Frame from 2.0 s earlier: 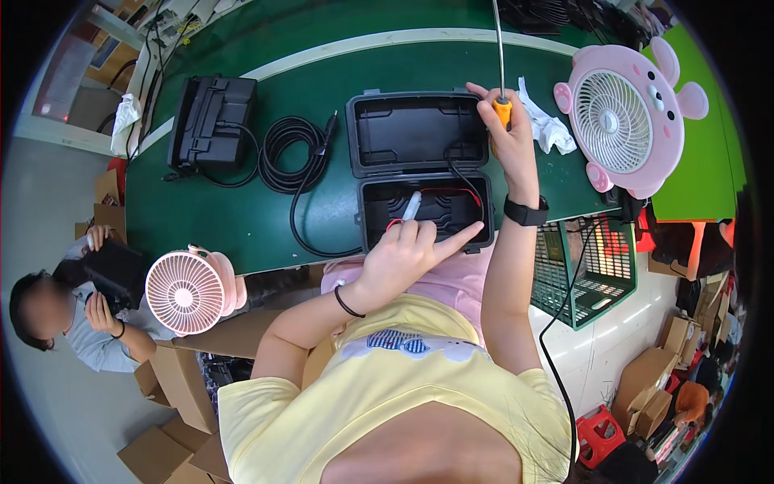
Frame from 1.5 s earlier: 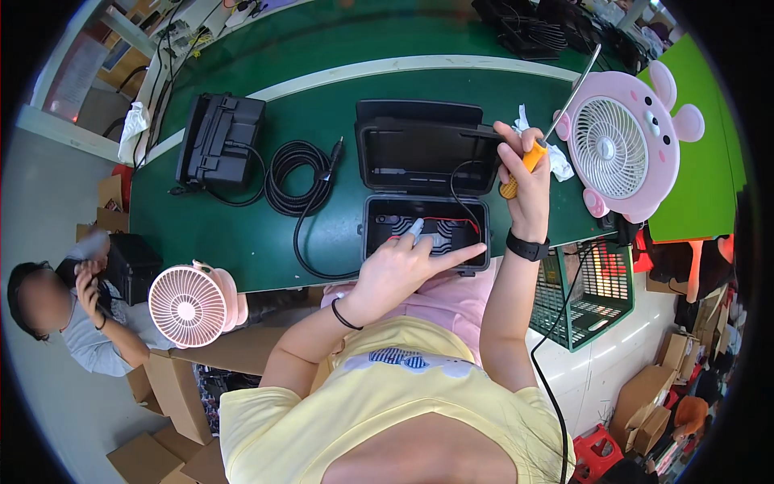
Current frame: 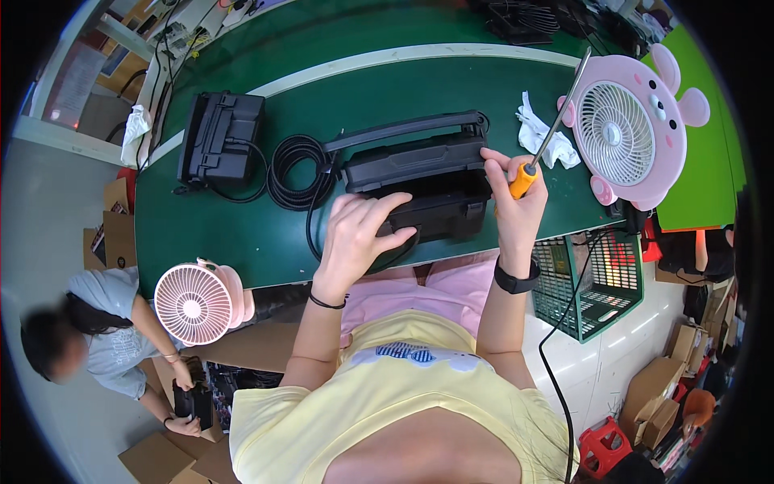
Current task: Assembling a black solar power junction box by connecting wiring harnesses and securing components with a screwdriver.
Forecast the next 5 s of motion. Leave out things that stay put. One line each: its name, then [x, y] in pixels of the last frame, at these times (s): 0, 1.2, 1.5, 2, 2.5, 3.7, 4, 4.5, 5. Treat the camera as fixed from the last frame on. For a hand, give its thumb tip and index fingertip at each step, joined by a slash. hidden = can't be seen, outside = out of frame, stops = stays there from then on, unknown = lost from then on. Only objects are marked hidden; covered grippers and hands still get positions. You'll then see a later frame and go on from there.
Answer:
orange-handled screwdriver: [532, 163] [520, 168] [516, 164] [504, 186] [505, 165] [459, 100] [463, 110] [449, 158] [469, 181]
black solar junction box: [417, 184] [413, 176] [410, 170] [409, 164] [410, 171] [404, 151] stops
left hand: [406, 228]/[402, 197] [387, 212]/[359, 175] [385, 193]/[365, 184] [378, 179]/[361, 168] [378, 190]/[365, 189] [365, 166]/[349, 132] [364, 168]/[359, 137] [391, 190]/[367, 133] [401, 198]/[381, 178]
right hand: [489, 161]/[509, 173] [481, 164]/[498, 177] [479, 161]/[495, 174] [467, 189]/[492, 199] [458, 177]/[489, 178] [438, 110]/[461, 110] [440, 120]/[456, 101] [450, 155]/[448, 119] [458, 161]/[469, 165]

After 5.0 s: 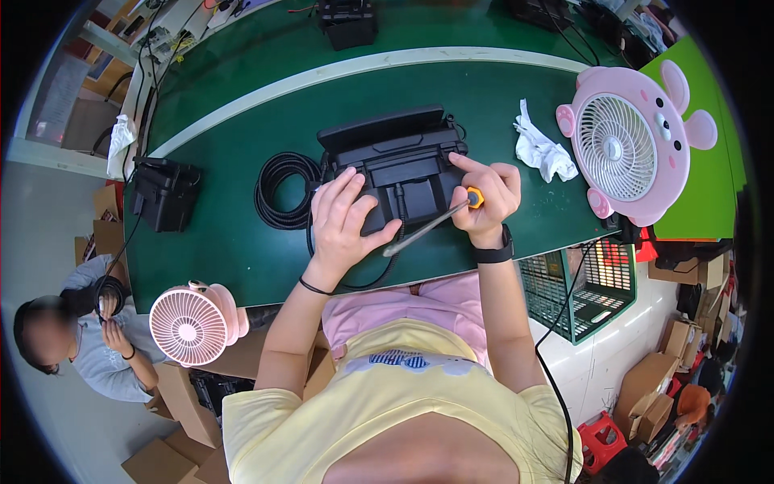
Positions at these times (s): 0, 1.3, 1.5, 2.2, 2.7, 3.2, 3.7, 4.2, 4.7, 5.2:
orange-handled screwdriver: [466, 202] [455, 226] [452, 222] [435, 236] [427, 241] [426, 241] [420, 242] [428, 249] [503, 198] [469, 170]
black solar junction box: [397, 169] [391, 136] [391, 134] [389, 132] [388, 131] [389, 133] [391, 131] [392, 137] [402, 144] [372, 189]
left hand: [395, 217]/[373, 199] [379, 162]/[343, 122] [379, 164]/[343, 123] [378, 165]/[349, 124] [377, 164]/[350, 124] [380, 167]/[353, 128] [377, 168]/[355, 127] [370, 164]/[353, 128] [413, 159]/[418, 113] [419, 249]/[418, 206]
right hand: [454, 182]/[466, 185] [464, 252]/[463, 224] [461, 246]/[458, 222] [438, 264]/[429, 235] [428, 265]/[418, 239] [432, 268]/[423, 243] [425, 266]/[417, 240] [443, 268]/[423, 252] [494, 200]/[484, 180] [449, 177]/[446, 164]

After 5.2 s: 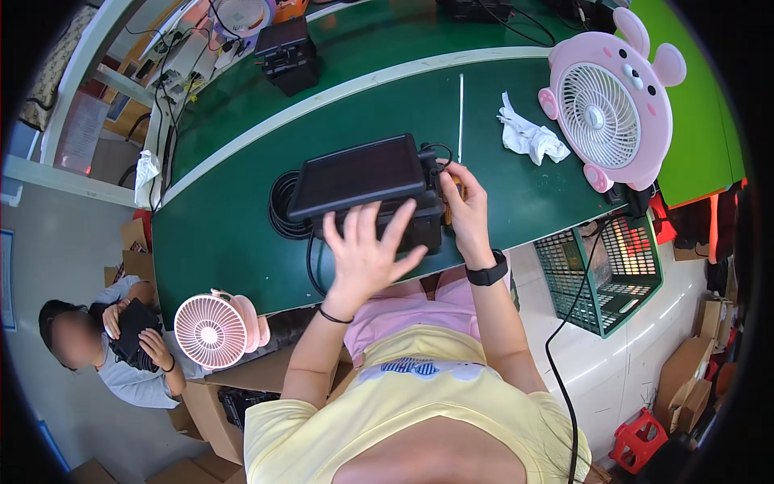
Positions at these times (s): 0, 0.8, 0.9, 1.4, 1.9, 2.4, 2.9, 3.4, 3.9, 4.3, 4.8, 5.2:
orange-handled screwdriver: [458, 167] [463, 167] [468, 168] [468, 162] [469, 165] [467, 165] [465, 166] [467, 167] [463, 164] [575, 204] [612, 446] [591, 459]
black solar junction box: [369, 194] [215, 193] [207, 192] [207, 175] stops
black solar junction box: [288, 57] [288, 57] [288, 57] [288, 57] [288, 57] [288, 57] [288, 57] [261, 63] [258, 77] [314, 121] [339, 132] [343, 138]
coiled black cable: [288, 203] [204, 230] [198, 234] [198, 227] stops
left hand: [420, 247]/[409, 203] [260, 183]/[249, 152] [258, 175]/[245, 153] [281, 469]/[301, 445] [274, 434]/[296, 416] [262, 346]/[284, 346] [266, 222]/[282, 248] [285, 76]/[277, 74] [285, 69]/[274, 68] [399, 152]/[385, 130] [301, 148]/[310, 110] [315, 152]/[317, 112]
right hand: [440, 176]/[437, 165] [445, 180]/[443, 184] [445, 179]/[442, 183] [448, 174]/[445, 179] [454, 174]/[446, 181] [452, 174]/[444, 181] [450, 175]/[444, 182] [451, 177]/[446, 183] [450, 173]/[445, 181] [623, 203]/[607, 224] [660, 418]/[657, 377] [654, 417]/[646, 379]

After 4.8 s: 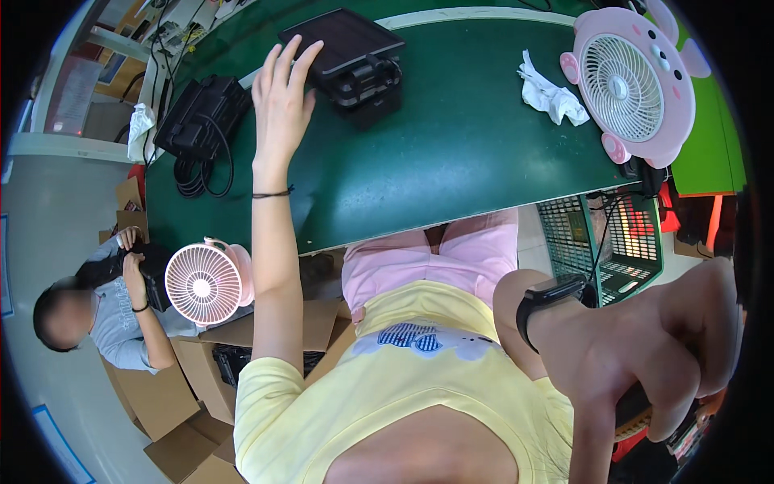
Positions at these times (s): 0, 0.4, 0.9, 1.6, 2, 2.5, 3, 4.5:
orange-handled screwdriver: [641, 419] [622, 431] [681, 234] [480, 130] [482, 128] [479, 129] [480, 128] [490, 77]
black solar junction box: [351, 67] [354, 73] [375, 105] [375, 109] [382, 114] [381, 113] [384, 112] [390, 126]
coiled black cable: hidden hidden [384, 119] [379, 128] [249, 156] [256, 163] stops
left hand: [307, 85]/[320, 43] [321, 90]/[327, 46] [372, 97]/[354, 49] [392, 152]/[379, 107] [303, 174]/[291, 141] [387, 201]/[362, 190] [376, 152]/[374, 138] [435, 206]/[436, 167]
right hand: [686, 392]/[689, 346] [683, 390]/[680, 347] [691, 278]/[659, 277] [444, 145]/[458, 127] [447, 145]/[461, 127] [447, 141]/[460, 124] [443, 144]/[458, 126] [451, 102]/[446, 80]

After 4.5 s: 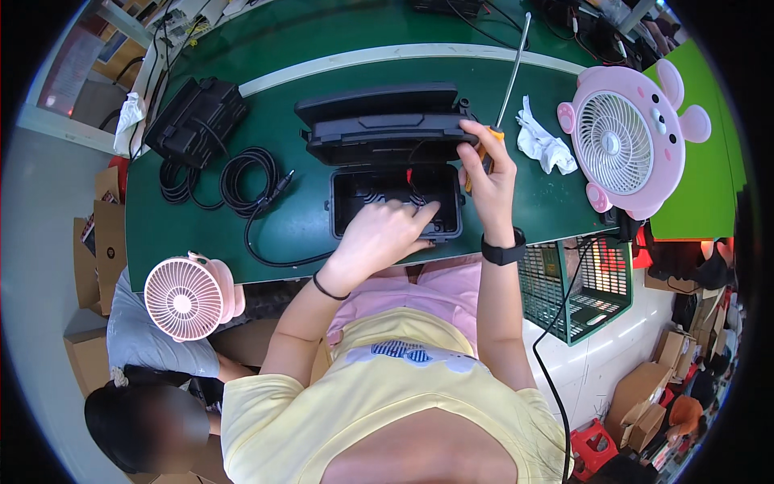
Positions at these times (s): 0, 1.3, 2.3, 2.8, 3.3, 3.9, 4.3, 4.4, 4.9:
orange-handled screwdriver: [497, 128] [496, 133] [474, 158] [476, 157] [487, 158] [487, 141] [482, 129] [484, 129] [470, 130]
black solar junction box: [393, 163] [393, 161] [392, 159] [392, 156] [394, 151] [392, 146] [391, 150] [390, 149] [392, 141]
left hand: [425, 243]/[430, 207] [370, 225]/[362, 201] [369, 187]/[335, 155] [371, 177]/[341, 158] [371, 174]/[342, 160] [369, 166]/[340, 150] [369, 174]/[340, 160] [369, 174]/[339, 160] [344, 144]/[335, 142]
right hand: [456, 147]/[455, 125] [459, 154]/[459, 129] [423, 199]/[452, 145] [425, 190]/[455, 142] [429, 184]/[451, 154] [431, 170]/[448, 156] [443, 148]/[448, 137] [442, 146]/[449, 137] [437, 143]/[445, 126]

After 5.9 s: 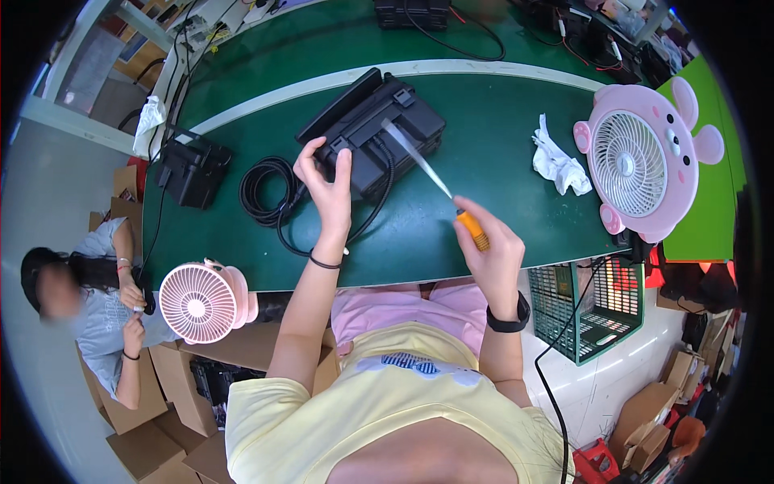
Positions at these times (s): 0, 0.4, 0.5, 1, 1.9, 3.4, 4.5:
orange-handled screwdriver: [458, 208] [453, 203] [451, 202] [447, 204] [426, 221] [499, 179] [467, 181]
black solar junction box: [375, 133] [376, 131] [376, 132] [377, 131] [375, 130] [387, 182] [246, 127]
coiled black cable: [271, 191] [271, 191] [271, 191] [271, 191] [271, 191] [271, 191] [231, 198]
left hand: [347, 152]/[321, 138] [354, 156]/[324, 137] [354, 156]/[324, 137] [351, 155]/[322, 136] [351, 156]/[322, 136] [399, 221]/[412, 205] [308, 88]/[307, 69]
right hand: [465, 218]/[469, 196] [461, 220]/[458, 201] [462, 220]/[458, 201] [455, 226]/[451, 203] [433, 246]/[422, 218] [465, 178]/[484, 173] [454, 186]/[457, 179]

